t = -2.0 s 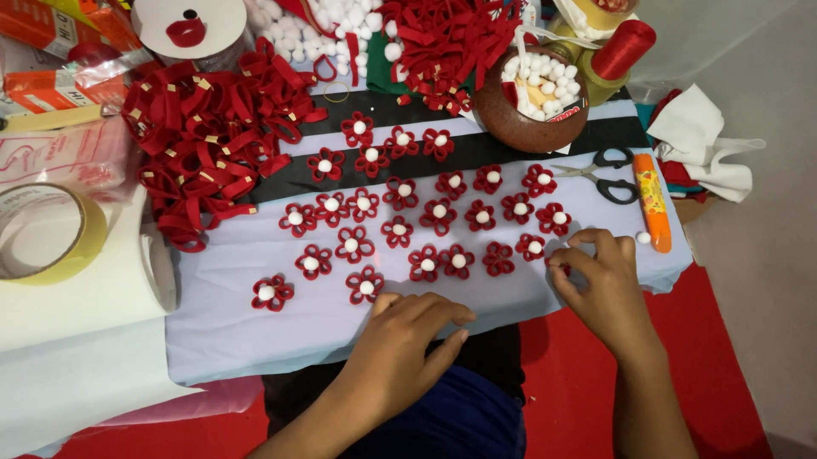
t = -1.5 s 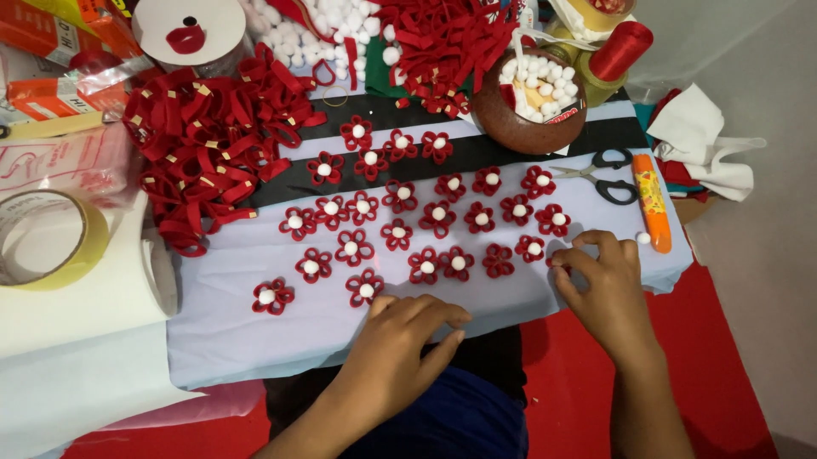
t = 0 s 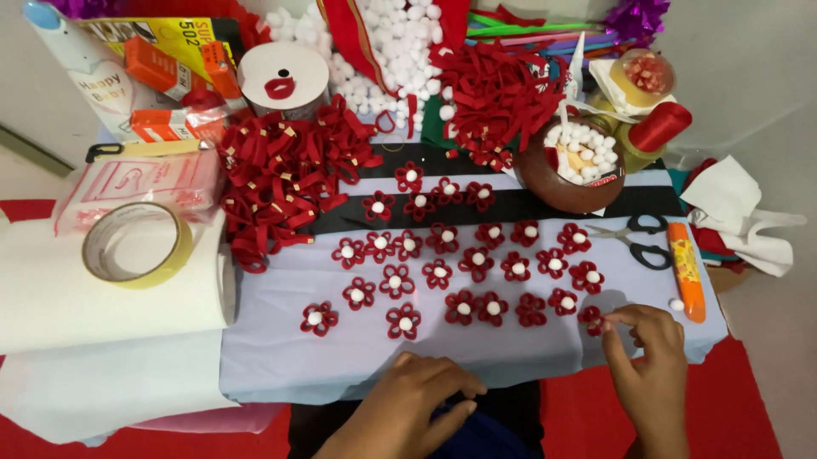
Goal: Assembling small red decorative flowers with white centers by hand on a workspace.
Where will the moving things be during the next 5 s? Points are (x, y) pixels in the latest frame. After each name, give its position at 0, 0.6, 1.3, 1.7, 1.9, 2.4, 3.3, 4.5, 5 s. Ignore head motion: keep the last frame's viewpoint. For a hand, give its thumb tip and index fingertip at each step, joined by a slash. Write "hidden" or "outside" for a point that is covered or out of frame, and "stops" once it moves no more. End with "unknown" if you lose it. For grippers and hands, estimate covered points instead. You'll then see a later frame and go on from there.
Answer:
small red ribbon loop: hidden hidden hidden hidden hidden hidden (492, 355) (511, 351) (561, 329)
left hand: (475, 404)/(482, 394) (470, 412)/(480, 403) (458, 400)/(466, 390) (458, 398)/(467, 392) (457, 397)/(465, 390) (458, 398)/(465, 395) (475, 371)/(472, 349) (461, 368)/(466, 356) (463, 376)/(470, 372)
right hand: (607, 327)/(606, 318) (575, 293)/(571, 286) (567, 225)/(564, 218) (539, 161)/(537, 162) (522, 147)/(521, 150) (501, 153)/(508, 142) (493, 359)/(494, 344) (517, 357)/(516, 354) (560, 339)/(563, 330)

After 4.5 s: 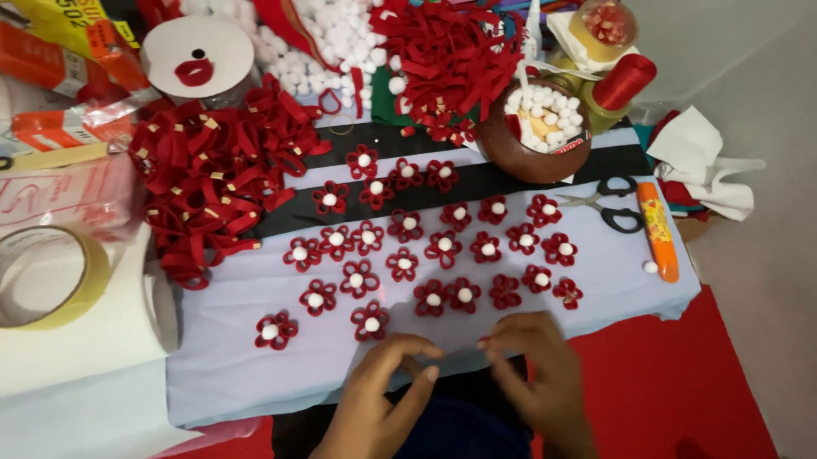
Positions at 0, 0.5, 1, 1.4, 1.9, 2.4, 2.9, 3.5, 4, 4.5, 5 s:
small red ribbon loop: (485, 344) (537, 309) (537, 308) (539, 305) (559, 301) stops
left hand: (433, 370)/(437, 356) (436, 377)/(443, 372) stops
right hand: (492, 350)/(491, 347) (537, 319)/(539, 310) (546, 323)/(544, 310) (544, 315)/(546, 304) (560, 314)/(565, 303) (553, 312)/(571, 289) (558, 317)/(566, 297) (560, 311)/(566, 298) (557, 312)/(572, 298) (571, 316)/(585, 287) (569, 310)/(581, 286)

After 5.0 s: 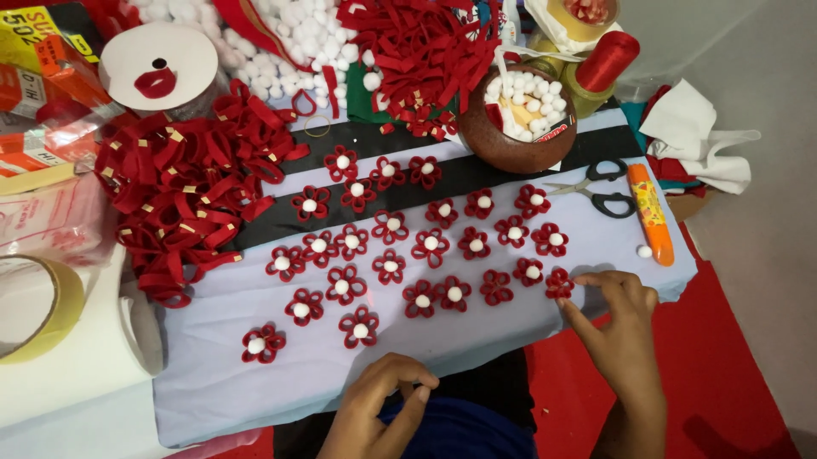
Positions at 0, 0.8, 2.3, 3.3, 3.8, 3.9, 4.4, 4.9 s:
small white pom-pom: hidden hidden hidden hidden (547, 78) (572, 91) (587, 278) (574, 287)
left hand: (427, 388)/(435, 386) (423, 389)/(432, 387) (272, 373)/(273, 366) (272, 347)/(263, 333) (274, 347)/(267, 333) (273, 347)/(268, 333) (276, 342)/(273, 334) (279, 339)/(280, 333)
right hand: (561, 304)/(573, 277) (551, 304)/(569, 271) (597, 202)/(608, 171) (525, 106)/(530, 102) (546, 85)/(553, 78) (574, 100)/(580, 97) (589, 284)/(589, 274) (575, 294)/(575, 284)

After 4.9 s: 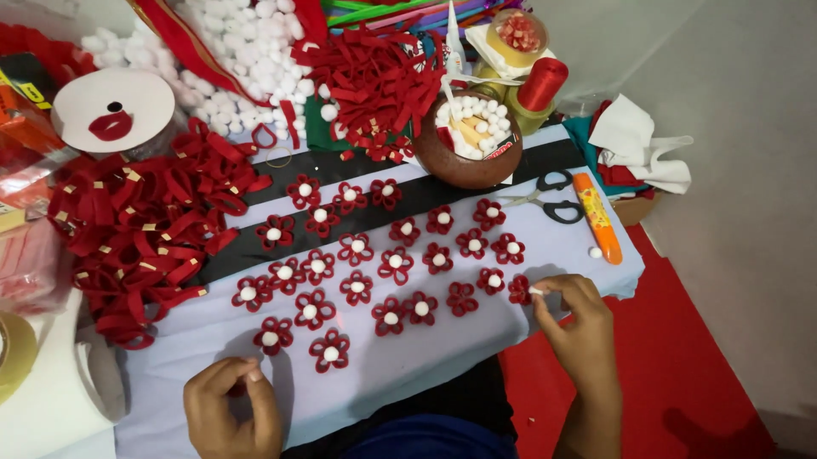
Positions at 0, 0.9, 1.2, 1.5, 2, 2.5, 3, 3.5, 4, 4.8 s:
left hand: (250, 367)/(250, 361) (247, 368)/(247, 363) (246, 368)/(247, 362) (249, 370)/(250, 363) (239, 385)/(244, 380) (213, 394)/(214, 374) (232, 411)/(204, 372) (229, 407)/(214, 379) (118, 388)/(109, 375) (143, 368)/(134, 357)
right hand: (534, 297)/(534, 287) (537, 303)/(531, 289) (534, 303)/(529, 289) (568, 286)/(564, 275) (582, 275)/(580, 265) (577, 255)/(573, 250) (574, 254)/(570, 250) (570, 253)/(568, 251) (633, 257)/(634, 254) (398, 144)/(393, 138)

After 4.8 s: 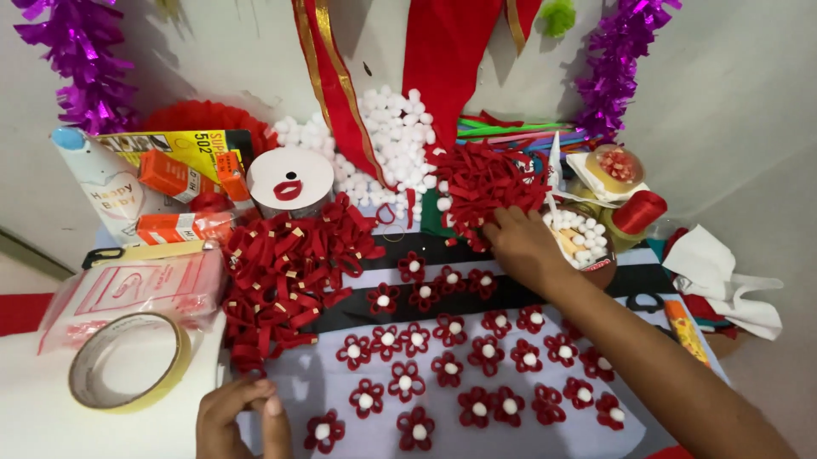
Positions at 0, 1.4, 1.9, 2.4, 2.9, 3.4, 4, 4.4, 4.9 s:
small red ribbon loop: hidden hidden hidden (480, 289) (458, 368) (446, 366) (442, 349) (441, 344) (390, 361)
small red ribbon loop: hidden hidden hidden (477, 280) (457, 354) (457, 368) (469, 361) (462, 377) (458, 379)
left hand: (272, 398)/(266, 385) (360, 266)/(368, 259) (361, 265)/(370, 260) (386, 282)/(393, 276) (464, 389)/(451, 338) (448, 371)/(452, 360) (440, 357)/(442, 345) (436, 349)/(438, 343) (320, 349)/(313, 357)
right hand: (496, 239)/(491, 232) (500, 228)/(507, 227) (505, 221)/(511, 217) (486, 278)/(482, 272) (469, 358)/(467, 358) (463, 385)/(466, 363) (478, 372)/(479, 363) (473, 387)/(474, 377) (470, 389)/(471, 378)

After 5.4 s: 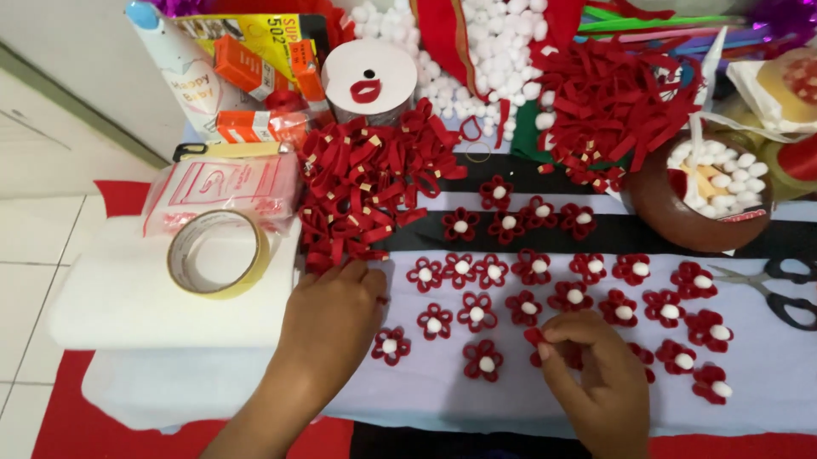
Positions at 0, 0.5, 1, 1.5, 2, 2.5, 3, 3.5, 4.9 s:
small red ribbon loop: (415, 300) (378, 303) (374, 300) stops
small red ribbon loop: (534, 335) (562, 333) (567, 335) (508, 359) (488, 387) (496, 398) (493, 394) (492, 391) (481, 398)
left hand: (368, 303)/(371, 294) (391, 301)/(364, 288) (379, 296)/(363, 277) (420, 353)/(423, 339) (480, 383)/(487, 376) (485, 390)/(496, 385) (482, 397)/(489, 384) (478, 388)/(485, 385) (469, 393)/(483, 382)
right hand: (548, 347)/(549, 337) (575, 341)/(577, 329) (578, 343)/(582, 332) (518, 373)/(527, 362) (495, 410)/(504, 374) (492, 418)/(493, 377) (490, 402)/(489, 376) (489, 394)/(493, 371) (470, 418)/(469, 369)

